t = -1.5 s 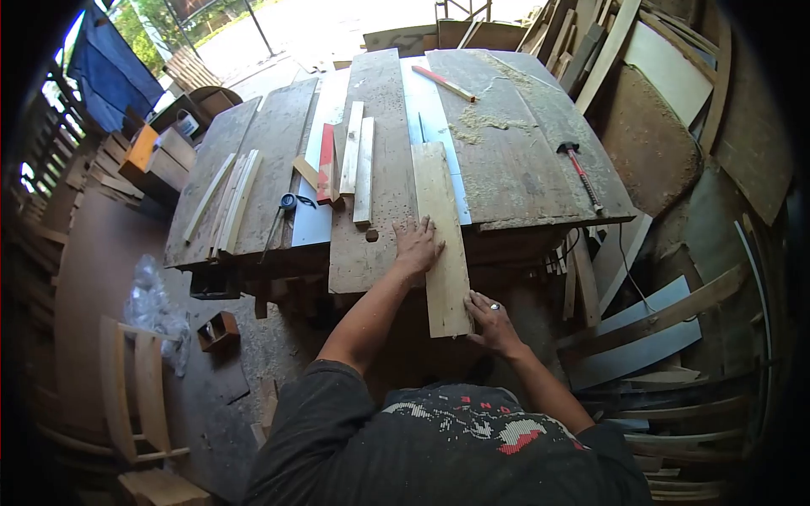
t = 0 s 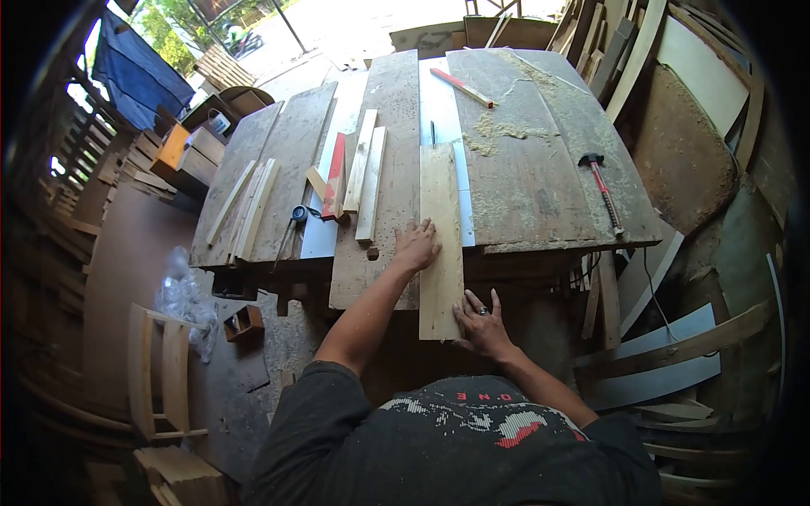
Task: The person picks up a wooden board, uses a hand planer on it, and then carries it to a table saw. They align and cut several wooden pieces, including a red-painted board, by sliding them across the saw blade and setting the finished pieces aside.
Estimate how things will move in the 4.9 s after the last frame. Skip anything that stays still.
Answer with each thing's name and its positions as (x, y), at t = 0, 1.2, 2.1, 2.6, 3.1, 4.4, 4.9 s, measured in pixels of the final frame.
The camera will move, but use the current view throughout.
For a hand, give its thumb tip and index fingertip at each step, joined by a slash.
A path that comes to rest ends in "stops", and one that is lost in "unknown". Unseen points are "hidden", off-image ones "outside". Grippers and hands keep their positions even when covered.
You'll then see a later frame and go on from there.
wide pale wooden board: (439, 240) (444, 195) (441, 166) (442, 162) (441, 146) (436, 117) (434, 108)
left hand: (439, 245)/(431, 224) (426, 285)/(427, 246) (427, 242)/(426, 208) (428, 238)/(426, 203) (429, 217)/(426, 184) (424, 175)/(423, 157) (424, 164)/(423, 147)
right hand: (457, 344)/(456, 307) (456, 283)/(455, 250) (453, 243)/(451, 211) (454, 231)/(453, 218) (454, 209)/(451, 197) (450, 169)/(448, 156) (449, 157)/(447, 146)

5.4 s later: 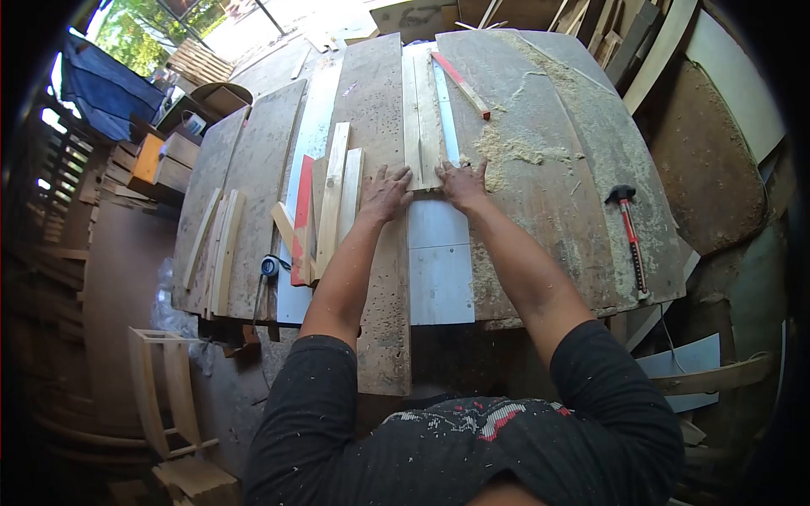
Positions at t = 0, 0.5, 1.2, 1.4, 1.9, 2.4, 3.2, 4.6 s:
wide pale wooden board: (421, 116) (427, 110) (450, 88) (450, 86) (510, 156) (548, 204) (490, 381) (417, 327)
narrow pale wooden strip: hidden (410, 104) (408, 71) (408, 69) (400, 65) (288, 231) (275, 236) (275, 236)
left hand: (410, 197)/(408, 173) (409, 169)/(407, 149) (419, 120)/(407, 109) (422, 116)/(405, 101) (393, 93)/(391, 87) (280, 224)/(275, 204) (482, 350)/(481, 319) (425, 317)/(423, 280)
right hand: (441, 186)/(439, 169) (437, 177)/(438, 161) (467, 145)/(488, 132) (478, 144)/(492, 132) (549, 230)/(575, 219) (553, 260)/(547, 268) (500, 434)/(515, 427) (424, 381)/(437, 364)

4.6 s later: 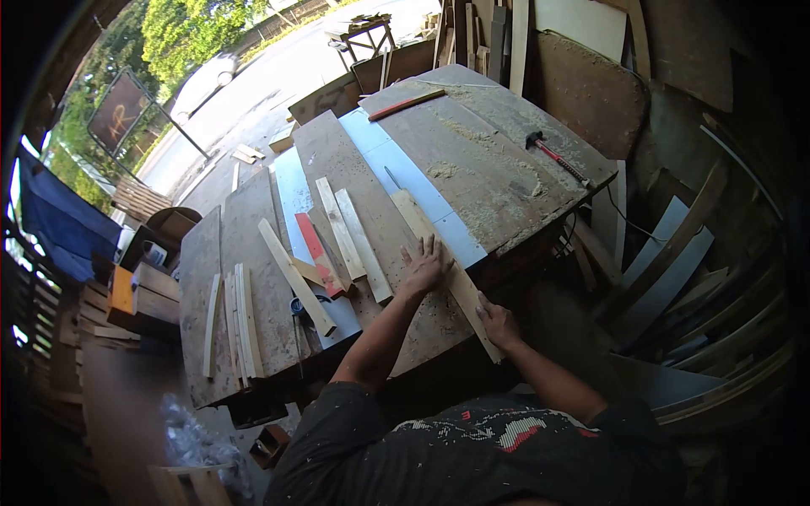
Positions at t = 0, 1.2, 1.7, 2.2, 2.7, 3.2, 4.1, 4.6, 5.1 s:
wide pale wooden board: (449, 272) (423, 235) (425, 234) (418, 224) (422, 226) (456, 280) (474, 257) (462, 288) (448, 275)
left hand: (452, 261)/(436, 240) (445, 264)/(427, 242) (444, 260)/(425, 239) (437, 246)/(417, 227) (442, 248)/(419, 229) (452, 316)/(458, 292) (451, 227)/(457, 235) (473, 285)/(466, 264) unknown
right hand: (478, 309)/(479, 294) (449, 266)/(453, 254) (466, 285)/(478, 303) (454, 270)/(464, 287) (454, 273)/(465, 291) (499, 343)/(500, 347) (524, 339)/(527, 343) (505, 345)/(515, 350) (488, 324)/(500, 329)

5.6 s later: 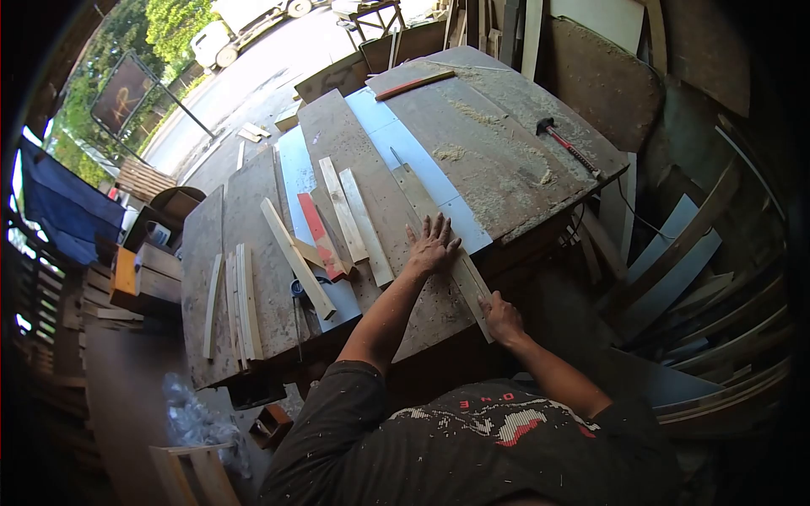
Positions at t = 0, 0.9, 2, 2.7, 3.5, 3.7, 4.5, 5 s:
wide pale wooden board: (444, 247) (429, 220) (422, 208) (413, 188) (400, 168) (397, 165) (390, 160) (390, 158)
left hand: (458, 241)/(447, 219) (453, 255)/(435, 234) (445, 238)/(427, 217) (440, 237)/(427, 223) (432, 206)/(415, 202) (430, 202)/(412, 198) (433, 207)/(406, 197) (431, 202)/(404, 198)
right hand: (481, 299)/(494, 304) (461, 265)/(475, 269) (471, 271)/(457, 256) (458, 252)/(446, 237) (445, 224)/(438, 216) (440, 220)/(433, 210) (472, 188)/(477, 175) (433, 216)/(435, 212)

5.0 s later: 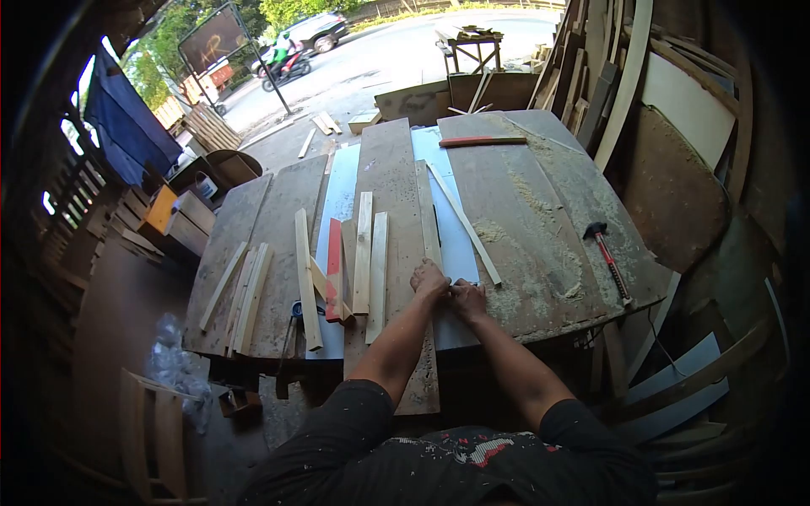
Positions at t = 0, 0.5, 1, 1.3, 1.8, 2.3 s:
wide pale wooden board: (428, 218) (414, 208) (330, 240) (313, 259) (321, 280) (321, 280)
thin wooden offcut: (464, 223) (461, 218) (470, 224) (468, 103) hidden hidden
left hand: (448, 280)/(425, 265) (426, 249)/(413, 258) (340, 304)/(327, 297) (328, 309)/(312, 310) (309, 370)/(286, 358) outside
right hand: (444, 295)/(449, 291) (490, 273)/(503, 267) (497, 284)/(500, 295) (532, 175)/(529, 154) (438, 461)/(432, 455) (323, 490)/(329, 481)

